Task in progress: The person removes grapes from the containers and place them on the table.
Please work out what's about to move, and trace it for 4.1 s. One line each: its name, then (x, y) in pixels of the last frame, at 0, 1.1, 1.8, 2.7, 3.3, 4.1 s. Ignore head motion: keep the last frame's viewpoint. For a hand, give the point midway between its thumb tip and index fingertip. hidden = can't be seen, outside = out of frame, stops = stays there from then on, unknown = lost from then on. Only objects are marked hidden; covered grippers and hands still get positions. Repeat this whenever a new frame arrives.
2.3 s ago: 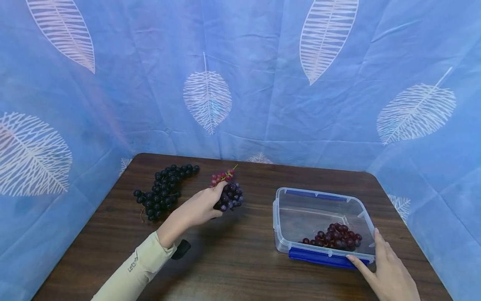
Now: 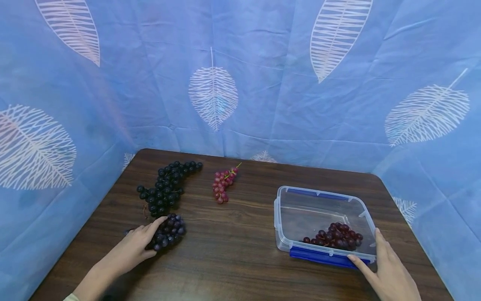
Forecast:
left hand: (169, 236) (174, 235) (206, 241) (263, 235) (304, 227) (333, 234)

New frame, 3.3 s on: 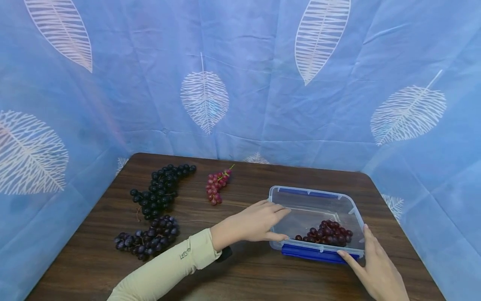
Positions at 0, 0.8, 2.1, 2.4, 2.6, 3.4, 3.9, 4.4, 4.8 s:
dark red grape bunch: (327, 235) (327, 235) (331, 234) (332, 234) (332, 234) (322, 224) (315, 219) (313, 211) (313, 204)
left hand: (294, 224) (324, 231) unknown

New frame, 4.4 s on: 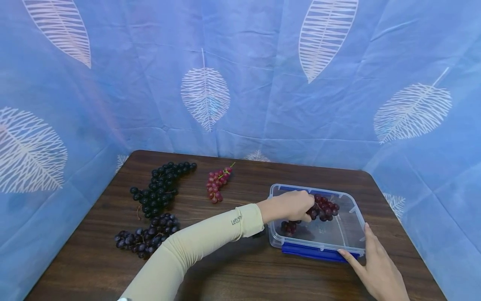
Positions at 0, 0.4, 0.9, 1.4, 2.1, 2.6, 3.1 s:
dark red grape bunch: (315, 210) (315, 204) (307, 196) (286, 189) (248, 191) (233, 199) hidden
left hand: (315, 219) (315, 212) (308, 202) (288, 194) (254, 192) (238, 199) unknown

